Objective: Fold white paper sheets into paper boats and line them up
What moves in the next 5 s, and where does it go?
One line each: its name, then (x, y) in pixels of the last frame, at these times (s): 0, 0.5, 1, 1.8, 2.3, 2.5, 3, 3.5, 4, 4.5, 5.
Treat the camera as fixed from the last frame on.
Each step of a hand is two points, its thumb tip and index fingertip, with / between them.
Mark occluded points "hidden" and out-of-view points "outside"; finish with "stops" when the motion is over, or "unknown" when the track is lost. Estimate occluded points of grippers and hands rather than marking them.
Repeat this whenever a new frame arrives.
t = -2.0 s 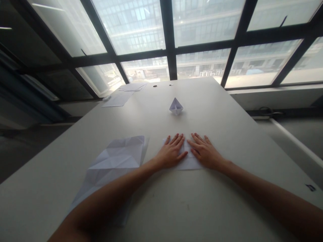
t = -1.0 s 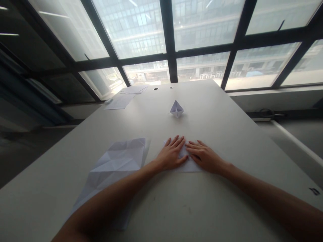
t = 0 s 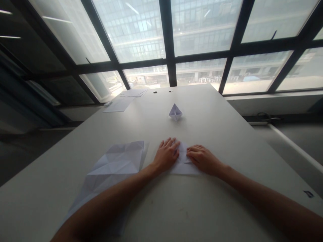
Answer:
white paper sheet with triangular folds: (184, 157) (183, 155) (187, 156) (185, 156) (185, 158) (186, 159) (187, 158) (186, 158) (189, 150) (188, 148) (191, 150)
left hand: (178, 150)/(180, 143) (175, 145)/(174, 135) (189, 162)/(191, 147) (183, 152)/(186, 152) (183, 154)/(189, 146) (185, 159)/(188, 145) (186, 161)/(187, 144) (185, 159)/(187, 145) (185, 156)/(189, 145) (185, 152)/(187, 149) (183, 152)/(190, 147)
right hand: (190, 157)/(187, 159) (191, 155)/(186, 154) (192, 154)/(185, 150) (189, 163)/(186, 160) (189, 162)/(190, 166) (189, 161)/(188, 164) (190, 158)/(189, 155) (190, 159)/(187, 159) (194, 152)/(189, 152) (190, 155)/(189, 151) (197, 148)/(193, 145)

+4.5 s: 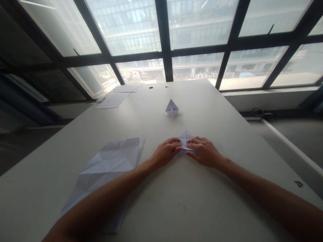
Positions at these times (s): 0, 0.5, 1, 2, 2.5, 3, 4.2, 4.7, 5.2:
left hand: (182, 148)/(184, 145) (180, 148)/(186, 143) (181, 150)/(182, 138) (181, 151)/(180, 136) (177, 144)/(180, 141) (183, 153)/(183, 139) (178, 147)/(178, 136) (180, 149)/(179, 138) (176, 144)/(178, 136)
right hand: (187, 151)/(186, 147) (194, 144)/(189, 141) (188, 148)/(186, 137) (192, 149)/(188, 137) (195, 142)/(190, 141) (197, 147)/(186, 140) (194, 145)/(196, 132) (191, 147)/(187, 140) (191, 145)/(188, 142)

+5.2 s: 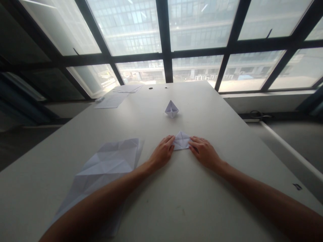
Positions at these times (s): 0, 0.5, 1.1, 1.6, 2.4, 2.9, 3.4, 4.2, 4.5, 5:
white paper sheet with triangular folds: (182, 142) (185, 142) (183, 137) (183, 137) (190, 130) (191, 130) (190, 130) (189, 133) stops
left hand: (175, 145)/(177, 137) (178, 150)/(181, 138) (175, 141)/(173, 132) (174, 140)/(171, 134) (166, 133)/(166, 130) (171, 135)/(172, 135) (173, 139)/(172, 138) (175, 141)/(177, 138) (176, 144)/(179, 141) (173, 138)/(170, 134)
right hand: (191, 147)/(187, 143) (192, 145)/(191, 136) (196, 137)/(202, 126) (197, 135)/(199, 129) (199, 134)/(201, 134) stops

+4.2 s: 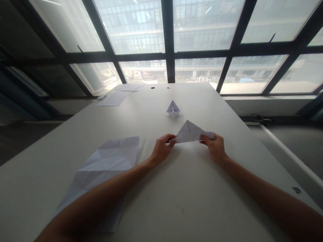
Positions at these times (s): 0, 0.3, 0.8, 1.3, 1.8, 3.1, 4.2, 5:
white paper sheet with triangular folds: (190, 133) (190, 134) (189, 133) (190, 133) (187, 133) (183, 129) (185, 131) (188, 141)
left hand: (176, 141)/(178, 138) (177, 144)/(179, 141) (174, 138)/(171, 134) (178, 141)/(176, 140) (175, 137)/(175, 138) (172, 134)/(171, 135) (173, 136)/(172, 136) (178, 147)/(182, 145)

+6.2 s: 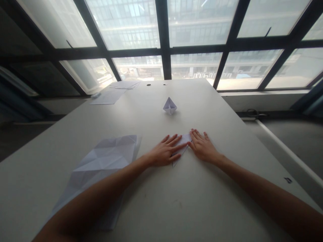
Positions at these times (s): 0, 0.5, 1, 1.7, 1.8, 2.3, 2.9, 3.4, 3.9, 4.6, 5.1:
white paper sheet with triangular folds: (184, 143) (183, 144) (183, 139) (181, 139) (181, 139) (185, 136) (182, 141) (185, 143) (182, 149) (183, 148) (182, 145)
left hand: (181, 156)/(187, 143) (182, 159)/(188, 144) (176, 145)/(180, 142) (178, 149)/(173, 137) (177, 148)/(173, 139) (173, 143)/(176, 133) (174, 138)/(176, 136) (181, 151)/(186, 141) (179, 146)/(181, 140) (180, 150)/(181, 136) (179, 147)/(180, 135)
right hand: (188, 143)/(189, 132) (191, 140)/(187, 131) (189, 142)/(189, 136) (190, 145)/(187, 137) (190, 145)/(186, 138) (194, 135)/(194, 126) (193, 144)/(182, 136) (185, 148)/(184, 133) (185, 153)/(180, 138) (187, 146)/(182, 136) (188, 144)/(182, 136)

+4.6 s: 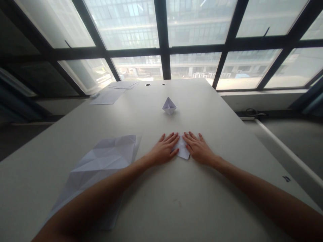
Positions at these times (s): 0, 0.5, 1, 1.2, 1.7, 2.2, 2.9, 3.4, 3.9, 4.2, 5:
right hand: (186, 145)/(182, 136) (187, 144)/(181, 136) (183, 150)/(178, 138) (183, 148)/(181, 136) (187, 144)/(185, 133) (183, 151)/(176, 140) (186, 144)/(182, 133) (184, 151)/(177, 140) (192, 139)/(190, 130) (184, 149)/(178, 139) (184, 156)/(176, 149)

